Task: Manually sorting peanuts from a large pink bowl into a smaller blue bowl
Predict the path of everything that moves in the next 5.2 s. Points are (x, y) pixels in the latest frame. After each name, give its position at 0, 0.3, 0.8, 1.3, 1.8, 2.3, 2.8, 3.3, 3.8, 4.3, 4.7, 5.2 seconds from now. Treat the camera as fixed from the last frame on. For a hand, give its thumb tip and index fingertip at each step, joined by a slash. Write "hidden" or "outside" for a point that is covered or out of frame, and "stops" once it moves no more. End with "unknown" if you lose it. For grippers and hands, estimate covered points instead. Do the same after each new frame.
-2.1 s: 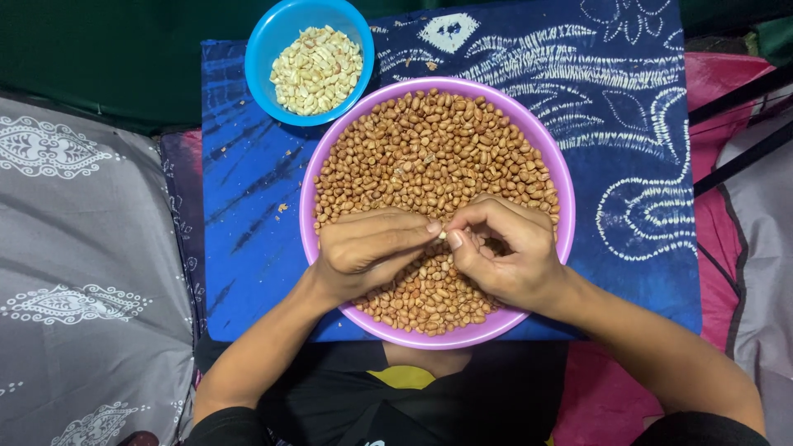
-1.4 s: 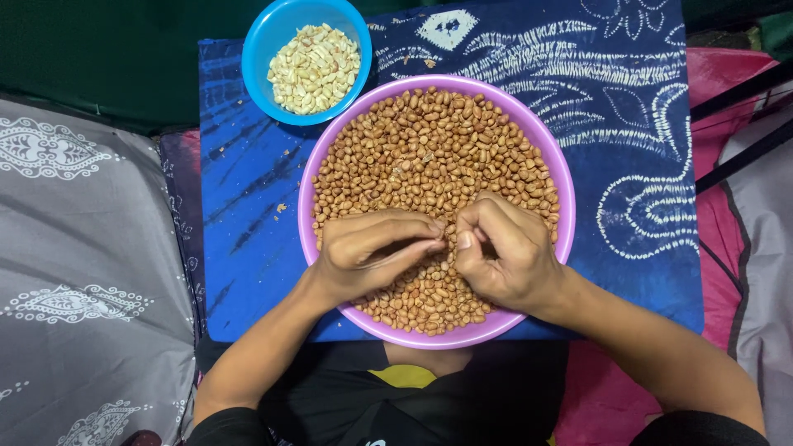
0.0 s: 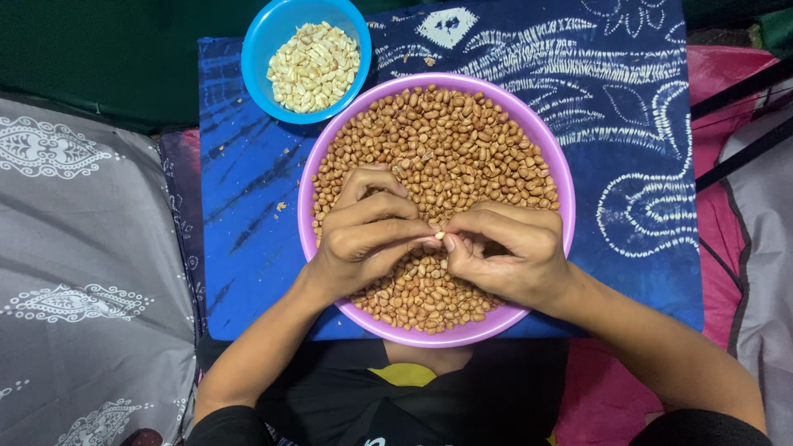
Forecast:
right hand: (455, 233)/(450, 233) (458, 231)/(451, 231) (458, 232)/(451, 232) (458, 232)/(450, 232) (464, 227)/(448, 233) (449, 236)/(436, 226) (450, 236)/(440, 229) (456, 231)/(442, 231) (458, 224)/(446, 229) (448, 237)/(439, 231) (454, 235)/(443, 236) (456, 227)/(438, 231)

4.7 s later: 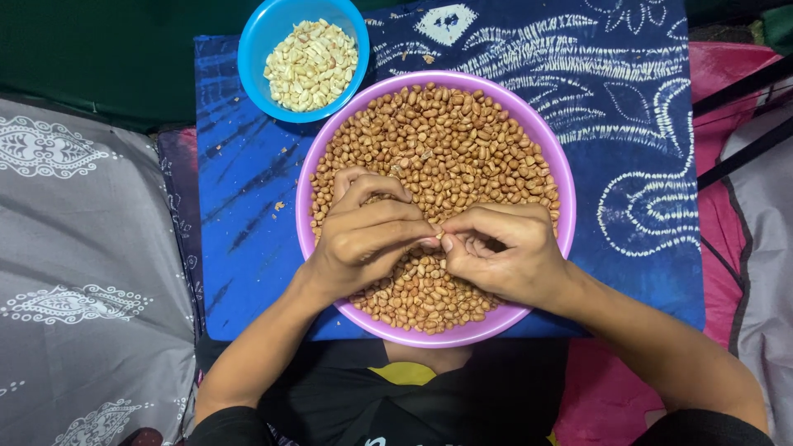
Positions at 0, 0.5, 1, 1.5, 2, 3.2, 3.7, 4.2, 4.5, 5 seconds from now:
left hand: (440, 241)/(437, 234) (442, 239)/(439, 232) (439, 244)/(438, 239) (439, 242)/(438, 238) (431, 237)/(428, 230) (433, 235)/(431, 235) (432, 230)/(431, 227) (433, 232)/(435, 229) (434, 233)/(434, 231) (429, 228)/(433, 218)

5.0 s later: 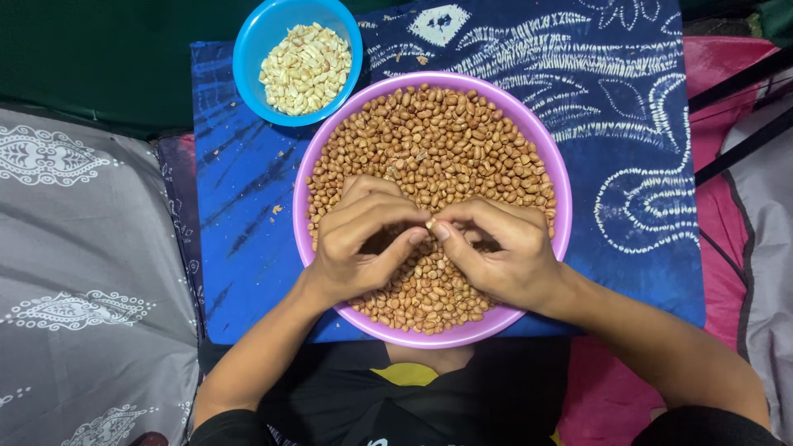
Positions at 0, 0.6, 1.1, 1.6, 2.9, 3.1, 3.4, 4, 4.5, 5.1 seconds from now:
left hand: (426, 227)/(430, 217) (427, 230)/(429, 225) (428, 234)/(432, 232) (435, 247)/(437, 244) (430, 243)/(434, 240) (434, 247)/(436, 244) (435, 246)/(439, 241) (431, 242)/(435, 237) (436, 250)/(438, 244) (436, 251)/(436, 250)
right hand: (446, 228)/(436, 224) (452, 227)/(438, 226) (446, 233)/(435, 230) (447, 233)/(440, 236) (447, 233)/(440, 236) (448, 232)/(443, 237) (451, 226)/(440, 232) (448, 234)/(439, 235) (456, 228)/(441, 234) (449, 233)/(440, 240)

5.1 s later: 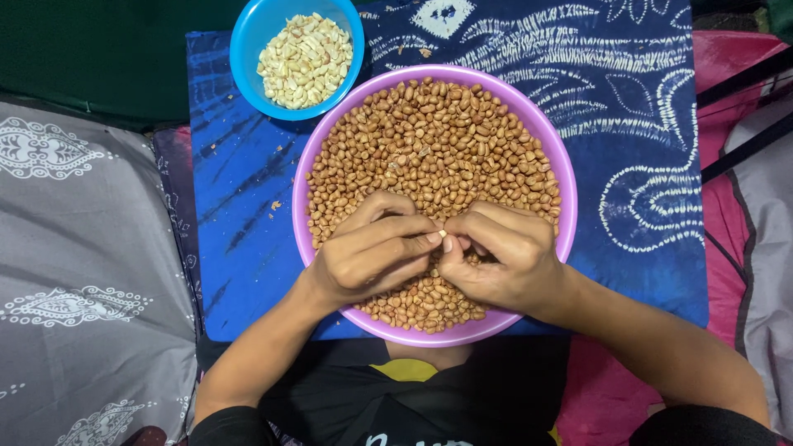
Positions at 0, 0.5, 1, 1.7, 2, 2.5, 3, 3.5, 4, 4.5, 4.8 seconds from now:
left hand: (438, 249)/(438, 248) (437, 244)/(437, 246) (432, 241)/(434, 243) (432, 242)/(434, 241) (435, 240)/(435, 243) (437, 242)/(434, 244) (438, 245)/(433, 246) (435, 250)/(437, 249) (426, 238)/(428, 236) (431, 242)/(434, 239) (432, 247)/(437, 244)

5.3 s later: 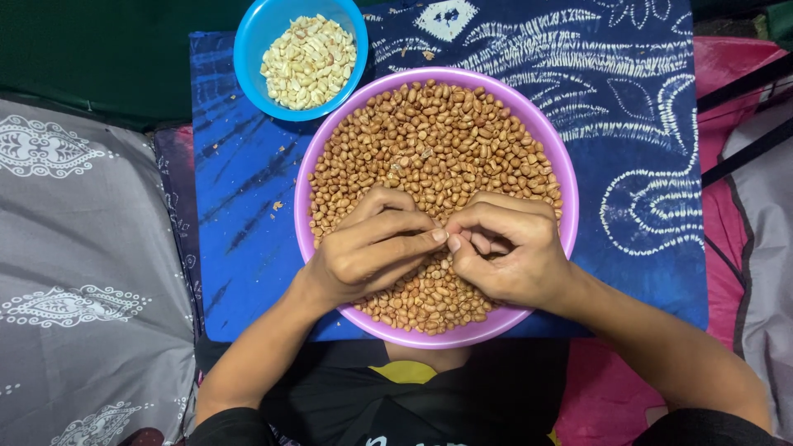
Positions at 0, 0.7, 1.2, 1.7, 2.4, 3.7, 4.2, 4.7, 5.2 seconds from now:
single pale peanut: (446, 234) (446, 235) (435, 229) (436, 230) (435, 237) (442, 242) (431, 226) (428, 222) (428, 235)
left hand: (439, 252)/(444, 246) (438, 246)/(440, 241) (426, 229)/(434, 226) (431, 240)/(433, 232) (430, 237)/(437, 234) (436, 250)/(440, 245) (423, 229)/(432, 223) (421, 228)/(430, 217) (421, 235)/(428, 233)
right hand: (452, 234)/(447, 239) (466, 224)/(444, 237) (456, 227)/(468, 244) (447, 232)/(442, 223) (444, 240)/(445, 238) (448, 244)/(453, 242) (458, 233)/(456, 243) (447, 226)/(444, 224) (445, 235)/(442, 235)

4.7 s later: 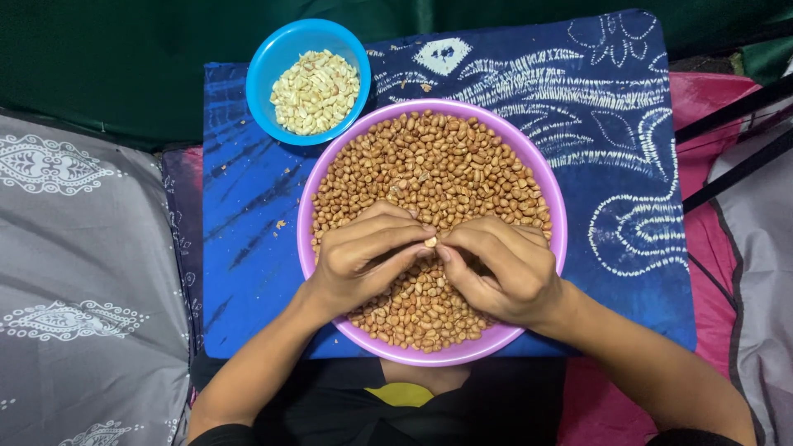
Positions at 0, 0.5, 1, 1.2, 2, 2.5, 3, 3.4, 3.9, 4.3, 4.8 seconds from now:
single pale peanut: (430, 242) (430, 254) (428, 254) (428, 256) (430, 257) (435, 259) (429, 248) (435, 249) (438, 254) stops
left hand: (424, 246)/(432, 237) (423, 254)/(430, 251) (422, 256)/(426, 256) (421, 256)/(425, 256) (423, 258)/(428, 258) (427, 259)/(431, 257) (424, 251)/(426, 247) (422, 258)/(429, 258) (427, 261)/(434, 267) (427, 260)/(434, 265) (430, 262)/(440, 256)
right hand: (448, 245)/(445, 243) (445, 254)/(443, 254) (447, 254)/(437, 256) (449, 251)/(435, 256) (461, 247)/(434, 253) (450, 249)/(432, 254) (451, 244)/(461, 259) (452, 263)/(436, 255) (451, 264)/(439, 257) (450, 262)/(439, 256) (452, 257)/(437, 258)

